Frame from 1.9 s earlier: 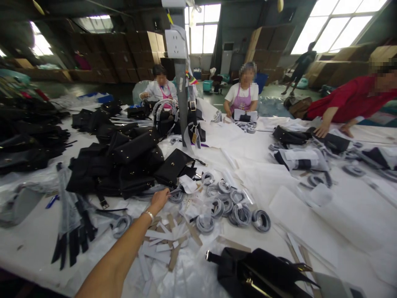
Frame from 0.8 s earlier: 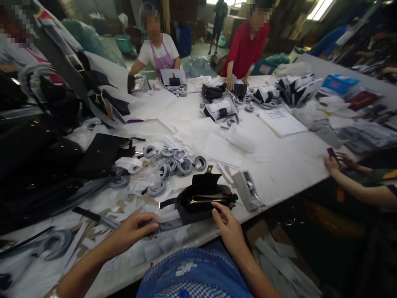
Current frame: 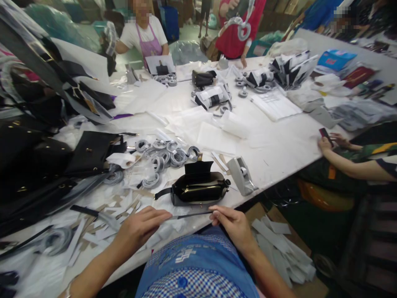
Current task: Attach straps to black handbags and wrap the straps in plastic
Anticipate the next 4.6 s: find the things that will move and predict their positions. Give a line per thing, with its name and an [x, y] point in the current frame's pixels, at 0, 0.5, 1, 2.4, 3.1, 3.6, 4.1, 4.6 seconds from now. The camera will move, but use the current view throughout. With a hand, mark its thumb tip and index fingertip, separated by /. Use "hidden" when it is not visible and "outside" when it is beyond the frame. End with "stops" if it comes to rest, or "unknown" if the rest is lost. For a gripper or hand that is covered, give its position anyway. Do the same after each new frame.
black strap in clear plastic sleeve: [143, 220] [141, 218] [142, 214] [149, 210] [182, 199] [186, 193] [185, 201] [185, 207]
black handbag with gold zipper: [198, 188] [198, 188] [198, 188] [198, 188] [197, 186] [191, 185] stops
left hand: [161, 225]/[171, 219] [155, 225]/[169, 218] [151, 220]/[163, 213] [192, 203]/[195, 206] [226, 179]/[223, 183] [227, 181]/[224, 185] [225, 185]/[224, 187] [228, 188]/[224, 191]
right hand: [213, 211]/[209, 208] [210, 219]/[208, 213] [212, 210]/[211, 206] [212, 199]/[210, 198] [233, 184]/[229, 175] [230, 188]/[230, 183] [229, 190]/[225, 185] [228, 193]/[225, 187]

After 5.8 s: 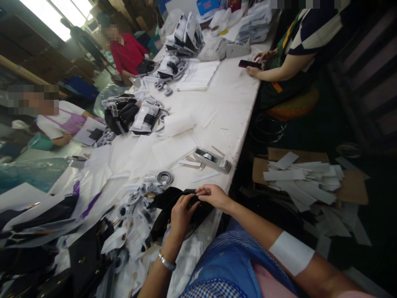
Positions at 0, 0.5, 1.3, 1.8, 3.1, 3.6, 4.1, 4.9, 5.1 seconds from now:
left hand: [198, 202]/[196, 196] [200, 202]/[199, 197] [198, 204]/[195, 199] [197, 205]/[195, 200] [196, 205]/[194, 201] [195, 202]/[190, 201] [196, 203]/[193, 205] [194, 204]/[192, 207] [194, 204]/[190, 208]
right hand: [198, 198]/[195, 193] [199, 193]/[199, 194] [213, 187]/[213, 186] [214, 186]/[214, 185] [203, 197]/[203, 197] [199, 199]/[196, 198] [200, 204]/[200, 202] stops

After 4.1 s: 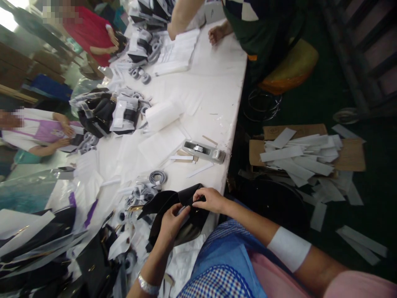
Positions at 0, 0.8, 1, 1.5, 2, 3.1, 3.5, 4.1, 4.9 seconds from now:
black strap in clear plastic sleeve: [181, 212] [182, 209] [182, 209] [182, 209] [182, 211] [181, 210] [181, 210] [142, 287] outside
black handbag with gold zipper: [176, 217] [177, 213] [176, 213] [176, 212] [174, 213] [171, 213] [170, 217] [160, 235] outside
left hand: [189, 206]/[188, 206] [188, 206]/[186, 208] [188, 205]/[185, 211] [189, 206]/[188, 202] [189, 209]/[189, 202] [188, 209]/[188, 201] [187, 208]/[186, 201] [132, 280]/[150, 277] outside
right hand: [194, 204]/[194, 203] [193, 203]/[192, 203] [193, 204]/[193, 202] [193, 205]/[193, 205] [193, 205]/[194, 205] [193, 209]/[193, 207] [193, 205]/[192, 204] [163, 250]/[165, 243] outside

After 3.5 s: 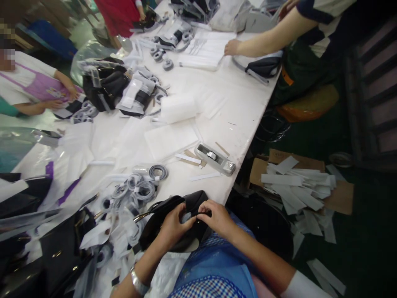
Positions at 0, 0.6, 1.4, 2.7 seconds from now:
black strap in clear plastic sleeve: [185, 218] outside outside hidden
black handbag with gold zipper: [174, 223] [160, 242] outside hidden
left hand: [194, 218]/[193, 209] [117, 290]/[136, 286] outside unknown
right hand: [199, 215]/[198, 214] [160, 260]/[162, 252] outside unknown

